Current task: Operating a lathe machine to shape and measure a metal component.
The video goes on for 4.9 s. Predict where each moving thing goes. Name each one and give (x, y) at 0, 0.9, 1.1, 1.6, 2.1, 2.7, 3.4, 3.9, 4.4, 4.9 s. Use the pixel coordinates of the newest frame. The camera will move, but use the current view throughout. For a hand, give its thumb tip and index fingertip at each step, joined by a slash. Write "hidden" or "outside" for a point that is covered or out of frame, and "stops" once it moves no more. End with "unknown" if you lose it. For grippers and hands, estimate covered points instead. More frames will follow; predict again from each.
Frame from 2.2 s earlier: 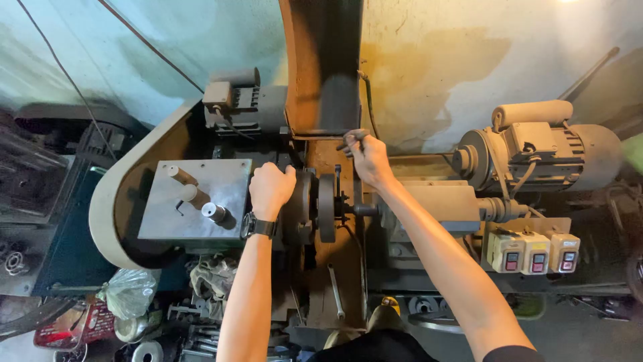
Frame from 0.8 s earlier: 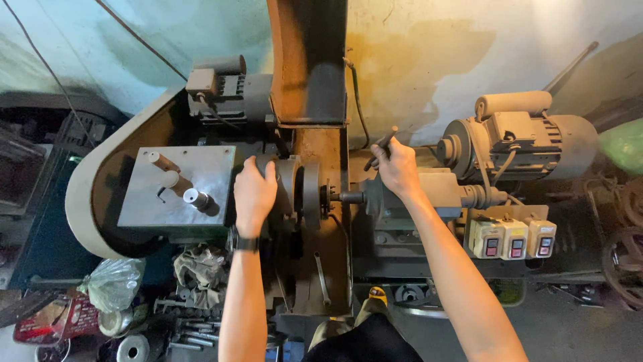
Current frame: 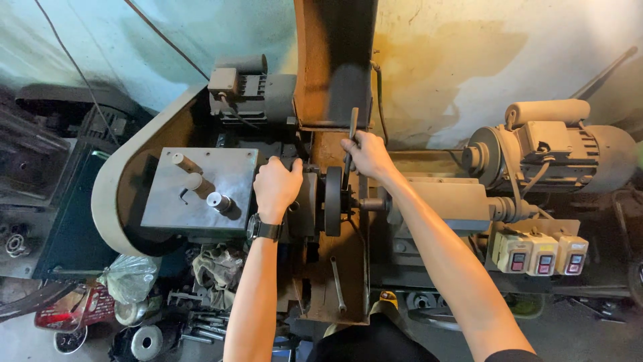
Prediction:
metal rod: (351, 148) (408, 152) (409, 151) (411, 152) (413, 147) (441, 182) (331, 308) (336, 298) (334, 294) (330, 293)
metal handwheel with crank handle: (261, 343) (261, 343) (261, 343) (261, 343) (261, 343) (261, 343) (271, 329) stops
left hand: (299, 160)/(279, 169) (296, 251)/(271, 238) (295, 161)/(275, 141) (295, 250)/(274, 236) (294, 169)/(275, 161) (225, 332)/(228, 324) (269, 338)/(267, 332) (246, 335)/(245, 340) (264, 342)/(265, 354) (250, 321)/(239, 333)
right hand: (342, 142)/(347, 150) (404, 148)/(406, 147) (405, 147)/(407, 145) (405, 147)/(408, 147) (408, 142)/(411, 143) (450, 175)/(443, 177) (327, 310)/(321, 312) (330, 302)/(324, 303) (332, 294)/(325, 295) (323, 295)/(317, 296)

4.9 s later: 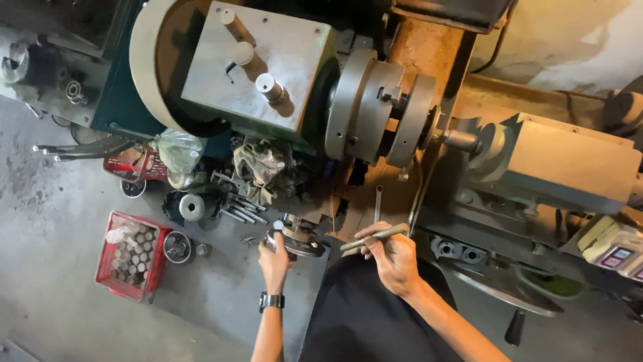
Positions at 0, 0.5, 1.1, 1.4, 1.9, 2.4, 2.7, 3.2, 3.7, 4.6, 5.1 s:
metal rod: (375, 237) (376, 239) (378, 242) (557, 244) (580, 111) (570, 110) (574, 110) (572, 118) (394, 239) (579, 109) (575, 111)
metal handwheel with crank handle: (297, 245) (301, 243) (302, 247) (311, 280) (311, 280) (311, 280) (311, 280) (311, 280) (291, 255) (325, 304) (325, 304)
left hand: (278, 233)/(265, 240) (284, 234)/(273, 235) (280, 228)/(288, 233) (269, 218)/(259, 212) (374, 56)/(345, 57) (346, 174)/(331, 153) (381, 53)/(358, 46) (314, 210)/(308, 195) (282, 239)/(271, 246) (385, 66)/(360, 45) (346, 132)/(326, 108)
right hand: (367, 238)/(359, 236) (369, 240)/(362, 239) (372, 243)/(364, 242) (559, 245)/(542, 229) (572, 101)/(565, 100) (561, 101)/(552, 102) (568, 101)/(556, 104) (596, 111)/(580, 113) (389, 239)/(380, 237) (581, 98)/(567, 106) (576, 102)/(557, 107)

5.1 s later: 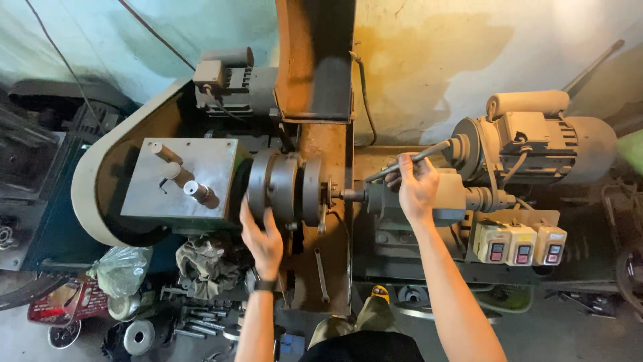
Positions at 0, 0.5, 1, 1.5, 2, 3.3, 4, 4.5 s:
metal rod: (408, 161) (402, 163) (406, 163) (404, 160) (327, 133) (392, 148) (394, 149) (336, 134)
left hand: (268, 209)/(248, 196) (275, 142)/(255, 131) (275, 241)/(257, 227) (274, 155)/(260, 148) (277, 145)/(262, 156) (274, 174)/(258, 156) (268, 211)/(241, 195) (279, 144)/(275, 142)
right hand: (404, 156)/(399, 160) (399, 156)/(394, 162) (401, 157)/(397, 163) (400, 154)/(395, 159) (318, 133)/(326, 145) (384, 144)/(385, 148) (386, 145)/(386, 151) (330, 128)/(332, 137)

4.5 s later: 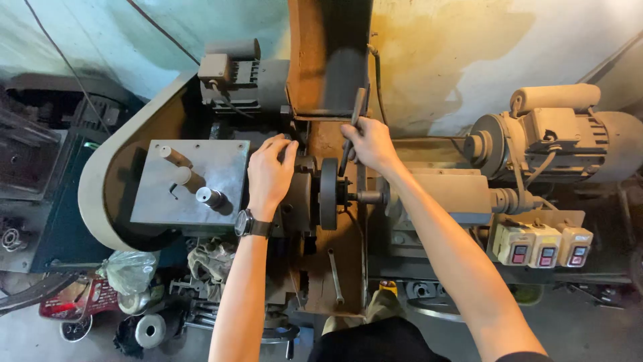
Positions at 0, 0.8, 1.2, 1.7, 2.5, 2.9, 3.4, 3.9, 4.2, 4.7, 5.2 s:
metal rod: (352, 131) (416, 135) (415, 141) (417, 136) (420, 138) (418, 141) (422, 139) (424, 139) (370, 144) (346, 135) (427, 134)
left hand: (293, 143)/(288, 141) (283, 170)/(267, 161) (290, 243)/(265, 229) (282, 185)/(265, 171) (285, 173)/(267, 165) (290, 249)/(262, 235) (286, 172)/(270, 163) (293, 186)/(271, 165) (290, 151)/(274, 159) (293, 148)/(275, 158) (284, 181)/(265, 167)
right hand: (346, 124)/(348, 134) (406, 133)/(407, 129) (408, 138)/(408, 138) (410, 133)/(411, 137) (412, 134)/(412, 138) (410, 134)/(411, 141) (415, 136)/(414, 143) (416, 134)/(416, 140) (371, 122)/(371, 132) (338, 131)/(343, 143) (421, 133)/(421, 135)

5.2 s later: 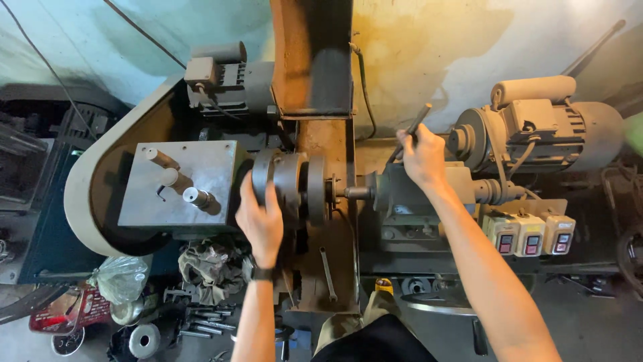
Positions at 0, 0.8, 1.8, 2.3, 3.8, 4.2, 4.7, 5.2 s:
metal rod: (410, 133) (415, 134) (423, 142) (336, 302) (408, 156) (407, 158) stops
metal handwheel with crank handle: (276, 334) (276, 334) (276, 334) (258, 332) outside stops
left hand: (270, 184)/(251, 170) (273, 164)/(259, 160) (269, 205)/(250, 190) (247, 323)/(243, 335) (279, 152)/(263, 159) (270, 199)/(250, 184) (264, 200)/(240, 186) (269, 197)/(248, 182)
right hand: (403, 132)/(404, 133) (408, 129)/(408, 135) (432, 132)/(427, 137) (327, 306)/(321, 308) (405, 148)/(400, 156) (403, 150)/(399, 158) stops

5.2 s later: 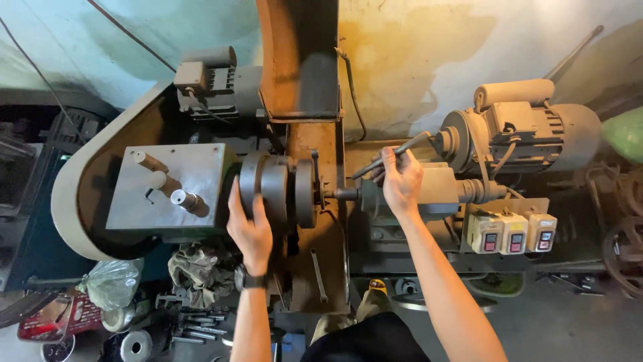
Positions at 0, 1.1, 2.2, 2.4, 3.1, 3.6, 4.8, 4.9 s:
steel combination wrench: (318, 276) (318, 276) (318, 276) (324, 279) (315, 268) (336, 207) (338, 218) (338, 217)
left hand: (257, 195)/(236, 180) (253, 188)/(235, 176) (270, 152)/(253, 153) (268, 151)/(251, 151) (266, 154)/(248, 152) (261, 157)/(245, 153) (260, 211)/(236, 195) (260, 210)/(234, 195)
right hand: (387, 148)/(382, 155) (382, 150)/(381, 157) (336, 276)/(325, 269) (315, 250)/(320, 249) (313, 269)/(318, 259) (339, 212)/(340, 202) stops

